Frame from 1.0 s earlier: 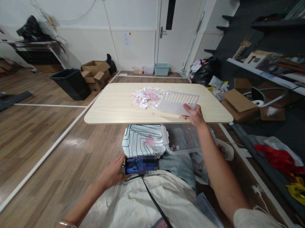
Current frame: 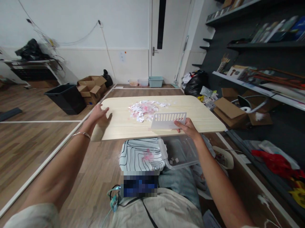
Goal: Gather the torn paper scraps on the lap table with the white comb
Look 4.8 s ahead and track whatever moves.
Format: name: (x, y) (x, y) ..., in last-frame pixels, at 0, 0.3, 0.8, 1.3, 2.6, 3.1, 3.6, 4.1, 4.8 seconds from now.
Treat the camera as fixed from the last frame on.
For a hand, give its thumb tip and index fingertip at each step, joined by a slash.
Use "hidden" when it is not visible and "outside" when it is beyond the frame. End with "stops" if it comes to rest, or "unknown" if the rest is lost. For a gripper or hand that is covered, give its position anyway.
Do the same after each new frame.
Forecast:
right hand: (174, 121)/(177, 127) (173, 122)/(179, 130) (173, 123)/(179, 130) (174, 122)/(178, 128) (174, 121)/(177, 124) (171, 121)/(176, 124) (173, 119)/(177, 121) (174, 118)/(178, 119) (174, 118)/(177, 118)

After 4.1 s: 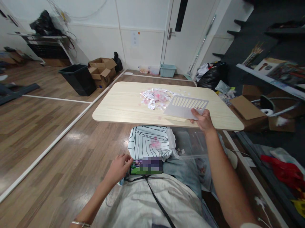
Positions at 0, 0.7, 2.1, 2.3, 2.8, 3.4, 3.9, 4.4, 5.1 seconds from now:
white slotted plastic comb: (186, 107) (186, 108) (181, 113) (178, 114) (179, 112) (178, 110) (178, 112) (178, 113) (180, 111)
left hand: (133, 158)/(130, 164) (136, 158)/(130, 164) (126, 97)/(124, 97) stops
right hand: (189, 109)/(192, 111) (189, 110)/(191, 111) (186, 114)/(189, 122) (185, 114)/(186, 123) (182, 113)/(185, 118) (183, 112)/(186, 110) (182, 114)/(185, 108) (183, 114)/(186, 109) (186, 111)/(187, 107)

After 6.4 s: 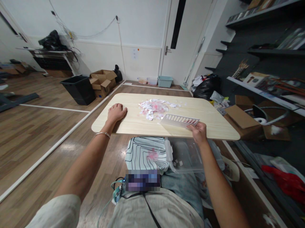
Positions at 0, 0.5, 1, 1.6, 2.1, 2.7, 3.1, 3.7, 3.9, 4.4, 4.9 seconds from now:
white slotted plastic comb: (180, 121) (179, 125) (187, 125) (190, 123) (193, 126) (193, 126) (193, 124) (193, 121) (192, 121) (190, 123) (186, 120)
right hand: (186, 125)/(187, 123) (183, 126)/(183, 125) (193, 126)/(195, 127) (195, 125)/(199, 126) stops

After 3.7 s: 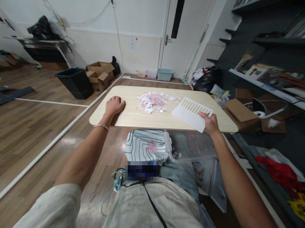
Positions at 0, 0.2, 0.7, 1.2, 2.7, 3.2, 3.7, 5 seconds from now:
white slotted plastic comb: (193, 114) (192, 114) (190, 116) (186, 113) (181, 106) (186, 101) (183, 105) (180, 108)
right hand: (196, 111)/(199, 114) (195, 112)/(199, 113) (194, 113)/(196, 115) (189, 111)/(194, 114) (185, 109)/(186, 105) (189, 105)/(188, 102) (187, 106)/(187, 105) (184, 109)/(184, 107)

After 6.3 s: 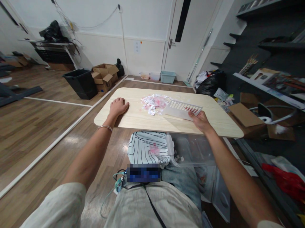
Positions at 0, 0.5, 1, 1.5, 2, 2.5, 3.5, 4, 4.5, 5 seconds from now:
white slotted plastic comb: (182, 110) (172, 110) (169, 115) (165, 118) (163, 120) (165, 115) (167, 115) (166, 120) (168, 117) (168, 116)
right hand: (187, 112)/(185, 110) (176, 111)/(174, 112) (171, 116)/(172, 116) (166, 122)/(165, 118) (164, 125)/(163, 120) (168, 120)/(166, 116) (170, 119)/(167, 117) (168, 123)/(167, 120) (169, 121)/(170, 120) (169, 121)/(170, 120)

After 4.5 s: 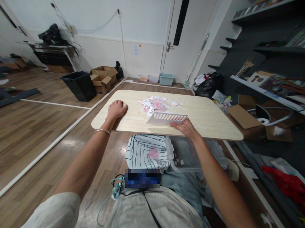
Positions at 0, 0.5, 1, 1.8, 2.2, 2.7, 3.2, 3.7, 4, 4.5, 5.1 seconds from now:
white slotted plastic comb: (167, 119) (167, 119) (169, 115) (179, 113) (177, 115) (178, 112) (178, 112) (175, 116) (176, 115) (174, 117) (173, 120)
right hand: (168, 123)/(169, 123) (168, 123)/(169, 122) (172, 120)/(175, 122) (178, 116)/(184, 117) (177, 118)/(183, 120) (178, 117)/(183, 116) (178, 116)/(184, 116) (175, 120)/(180, 120) (175, 120)/(180, 119) (176, 122)/(180, 121) (176, 124)/(183, 127)

